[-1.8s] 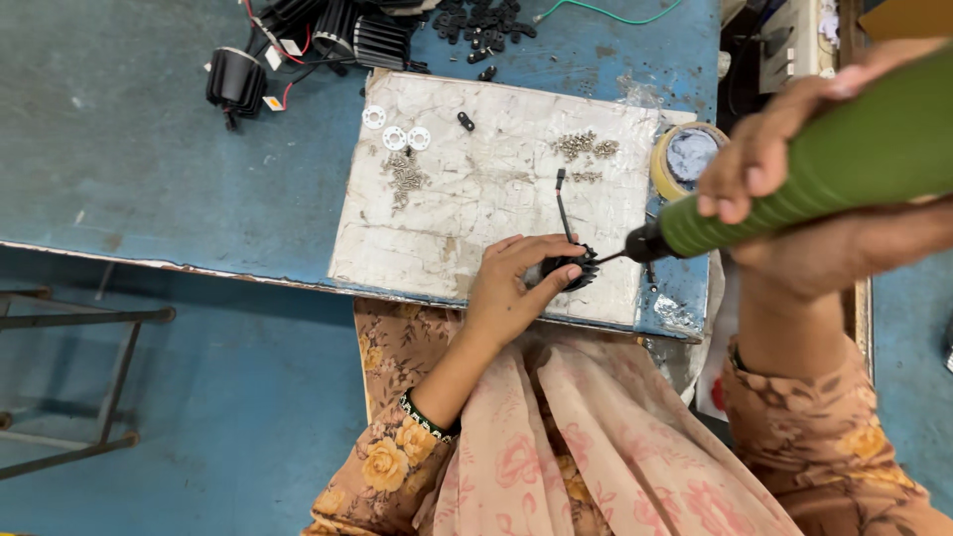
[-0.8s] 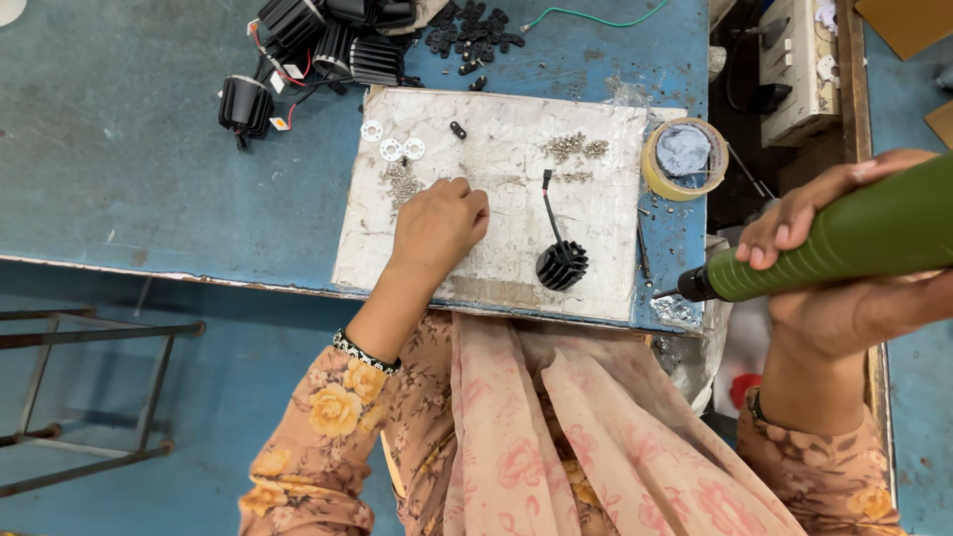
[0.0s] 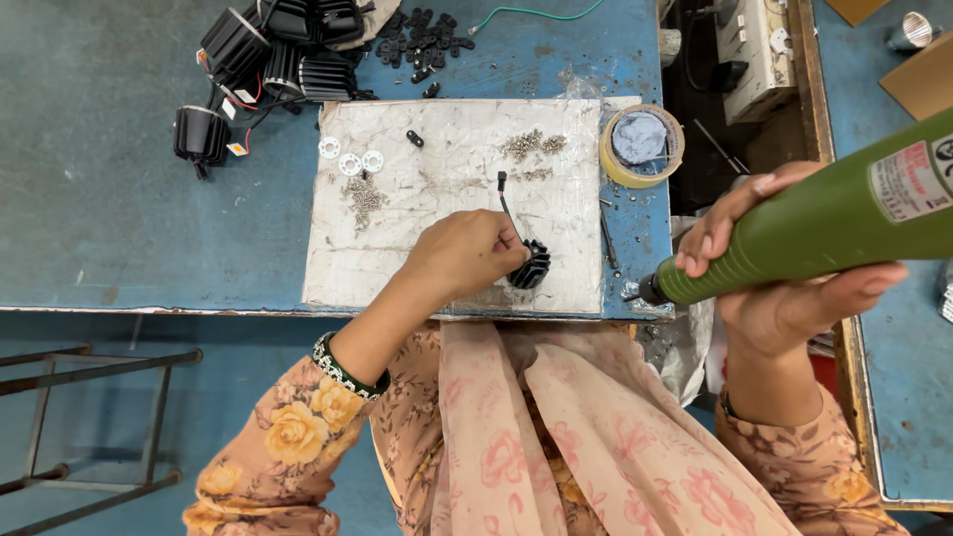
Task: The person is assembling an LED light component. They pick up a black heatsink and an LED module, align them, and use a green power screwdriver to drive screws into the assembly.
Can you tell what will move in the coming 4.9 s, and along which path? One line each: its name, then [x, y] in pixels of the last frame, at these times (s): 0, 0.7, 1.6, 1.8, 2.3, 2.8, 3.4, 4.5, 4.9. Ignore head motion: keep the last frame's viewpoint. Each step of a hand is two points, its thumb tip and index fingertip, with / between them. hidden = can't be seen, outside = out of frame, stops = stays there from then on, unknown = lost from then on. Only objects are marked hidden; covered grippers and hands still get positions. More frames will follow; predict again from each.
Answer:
green power screwdriver: [812, 223] [825, 220] [673, 149] [662, 151] [626, 138] [590, 154] [597, 154] [592, 124] [606, 81]
black finned heatsink with wire: [529, 265] [529, 265] [496, 267] [496, 265] [495, 262] [495, 262] [494, 260] [495, 262] [504, 257]
left hand: [521, 257]/[507, 256] [492, 258]/[479, 250] [521, 285]/[502, 246] [519, 284]/[500, 245] [524, 285]/[490, 244] [521, 280]/[492, 252] [522, 279]/[487, 241] [522, 279]/[487, 241] [521, 267]/[503, 229]
right hand: [909, 291]/[762, 206] [870, 293]/[741, 196] [848, 179]/[674, 104] [833, 173]/[675, 78] [786, 144]/[624, 84] [712, 178]/[568, 114] [706, 162]/[601, 82] [711, 109]/[582, 124] outside/[645, 5]

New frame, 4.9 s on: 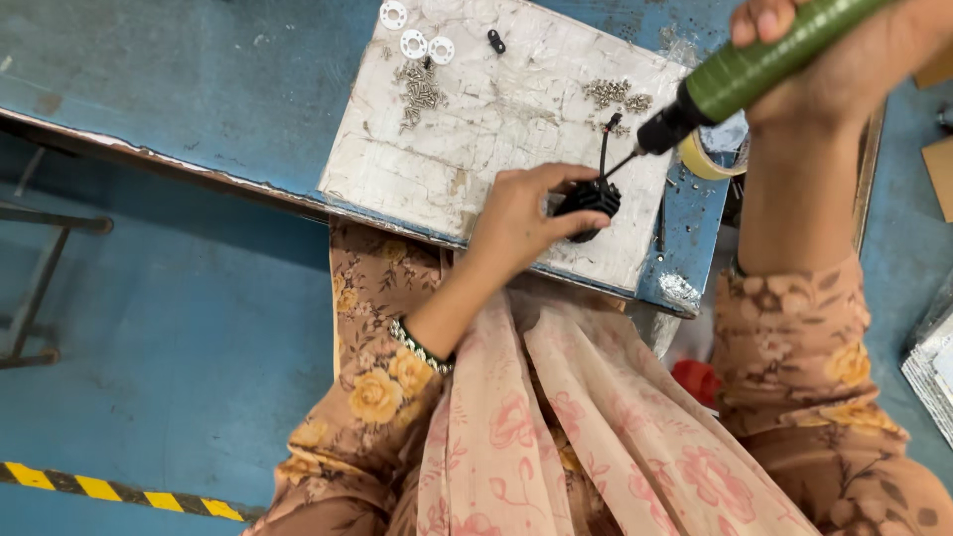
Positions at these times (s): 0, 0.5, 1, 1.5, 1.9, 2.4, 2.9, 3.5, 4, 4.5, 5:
green power screwdriver: [752, 63] [778, 84] [814, 114] [810, 109] [837, 121] [827, 140] [818, 145] outside outside outside [919, 192]
black finned heatsink with wire: [587, 205] [588, 220] [580, 224] [578, 212] [585, 210] [581, 209] [582, 205] [587, 213] [586, 211] [583, 225] [573, 226]
left hand: [603, 222]/[591, 176] [604, 230]/[598, 183] [589, 253]/[588, 206] [587, 246]/[581, 199] [589, 217]/[591, 193] [584, 203]/[593, 185] [599, 243]/[593, 174] [597, 242]/[587, 192] [586, 231]/[583, 190] [570, 198]/[574, 190] [563, 216]/[567, 183]

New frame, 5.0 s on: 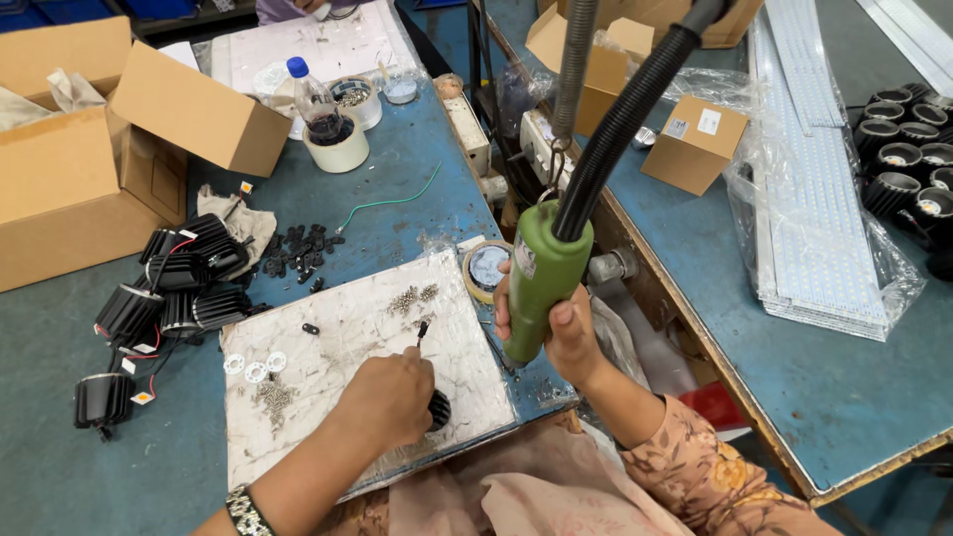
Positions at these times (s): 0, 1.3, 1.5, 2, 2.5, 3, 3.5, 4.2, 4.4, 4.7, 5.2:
green power screwdriver: [539, 283] [507, 274] [509, 255] [505, 276] [520, 277] [517, 264] [515, 242] [483, 230] [426, 127] stops
black finned heatsink with wire: [436, 409] [420, 399] [417, 397] [430, 397] [427, 417] [423, 409] [418, 401] stops
left hand: [422, 410]/[411, 383] [431, 403]/[421, 381] [423, 393]/[417, 381] [422, 384]/[418, 383] [417, 388]/[419, 395] [414, 403]/[414, 395] [408, 409]/[404, 386] [431, 417]/[393, 385] stops
right hand: [568, 308]/[506, 263] [583, 307]/[520, 269] [566, 296]/[493, 262] [532, 315]/[473, 280] [543, 319]/[488, 275] [550, 305]/[499, 258] [554, 297]/[496, 256] [531, 292]/[509, 226] [593, 391]/[633, 279] [554, 535]/[563, 412] outside/[559, 509]

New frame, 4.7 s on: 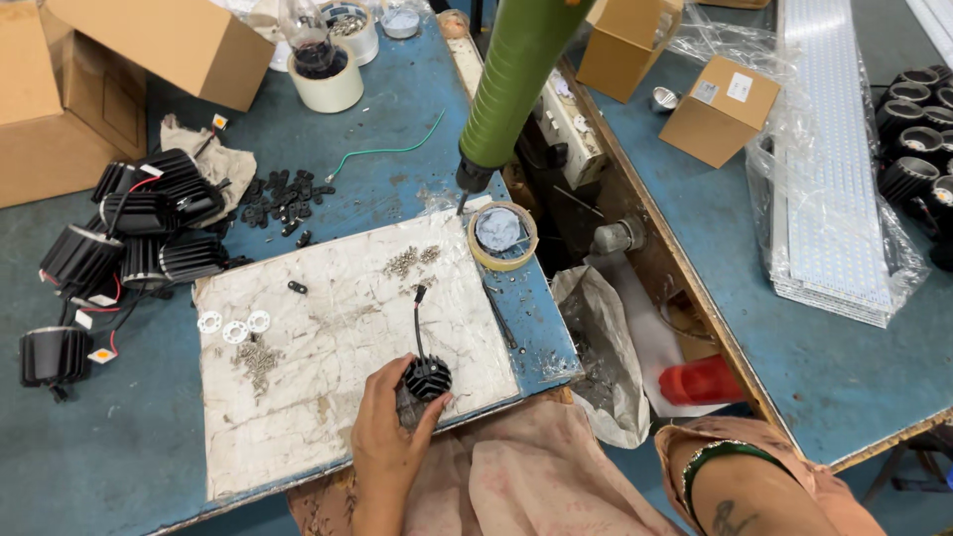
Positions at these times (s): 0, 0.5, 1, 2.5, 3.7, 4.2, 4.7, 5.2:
right hand: outside/[634, 430] outside outside [448, 398]/[440, 363] [442, 411]/[435, 375] [448, 408]/[454, 360] [455, 413]/[457, 374] [446, 421]/[453, 374]

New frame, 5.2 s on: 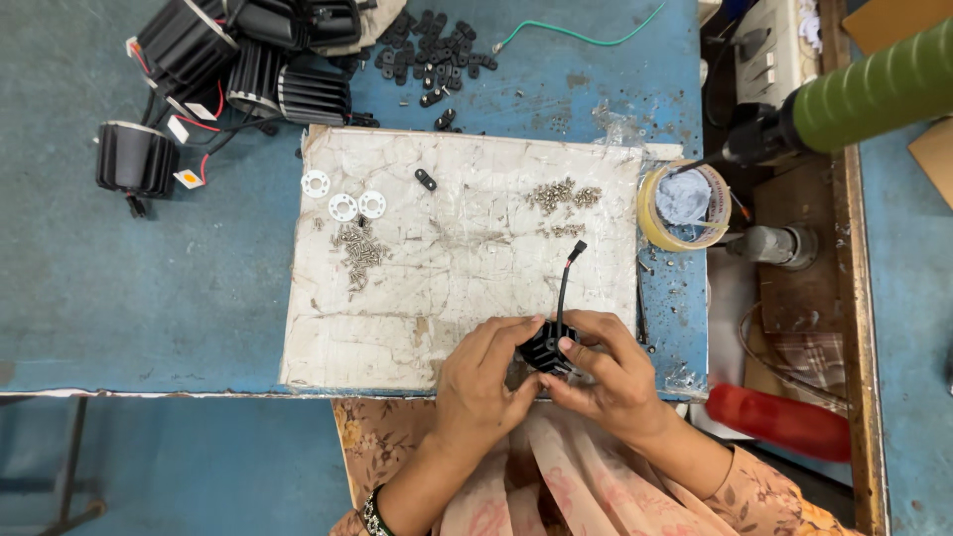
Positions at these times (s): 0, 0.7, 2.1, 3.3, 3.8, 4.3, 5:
green power screwdriver: [849, 101] [849, 101] [849, 101] outside outside [866, 388] [864, 373]
black finned heatsink with wire: [548, 347] [597, 345] [585, 342] [584, 331] [589, 332] [594, 352] [595, 354]
left hand: [545, 372]/[534, 320] [551, 281]/[548, 254] [569, 339]/[548, 335] [594, 356]/[584, 320] [603, 362]/[598, 321] [616, 378]/[608, 328] [615, 379]/[609, 336]
right hand: [538, 382]/[566, 339] [581, 358]/[620, 340] [559, 363]/[594, 337] outside outside [936, 426]/[929, 387] outside

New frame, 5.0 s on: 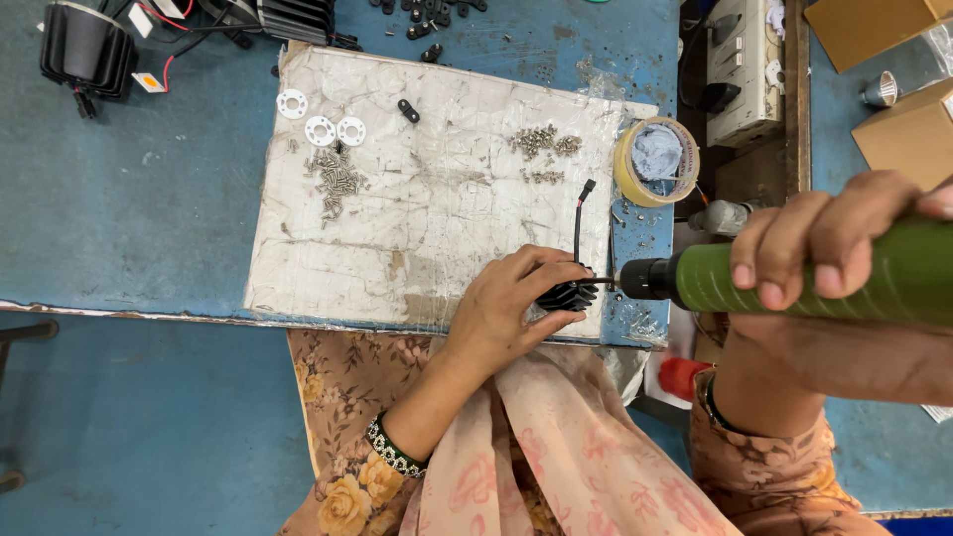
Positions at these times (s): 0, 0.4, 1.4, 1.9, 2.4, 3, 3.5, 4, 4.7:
green power screwdriver: [819, 275] [772, 255] [792, 278] [866, 323] outside outside stops
black finned heatsink with wire: [566, 292] [559, 286] [561, 286] [574, 288] [576, 288] [588, 284] [580, 280] [588, 280] [589, 281]
left hand: [582, 317]/[581, 274] [588, 311]/[573, 268] [582, 301]/[575, 270] [577, 281]/[579, 265] [576, 284]/[573, 272] [588, 279]/[585, 264] [580, 276]/[571, 262] [590, 276]/[584, 262] [591, 279]/[586, 264]
right hand: outside/[922, 214] [924, 302]/[841, 222] [940, 297]/[899, 307] outside/[916, 319] outside/[947, 216] [582, 181]/[583, 168] [562, 176]/[569, 171] [576, 195]/[584, 188] [600, 272]/[594, 266]

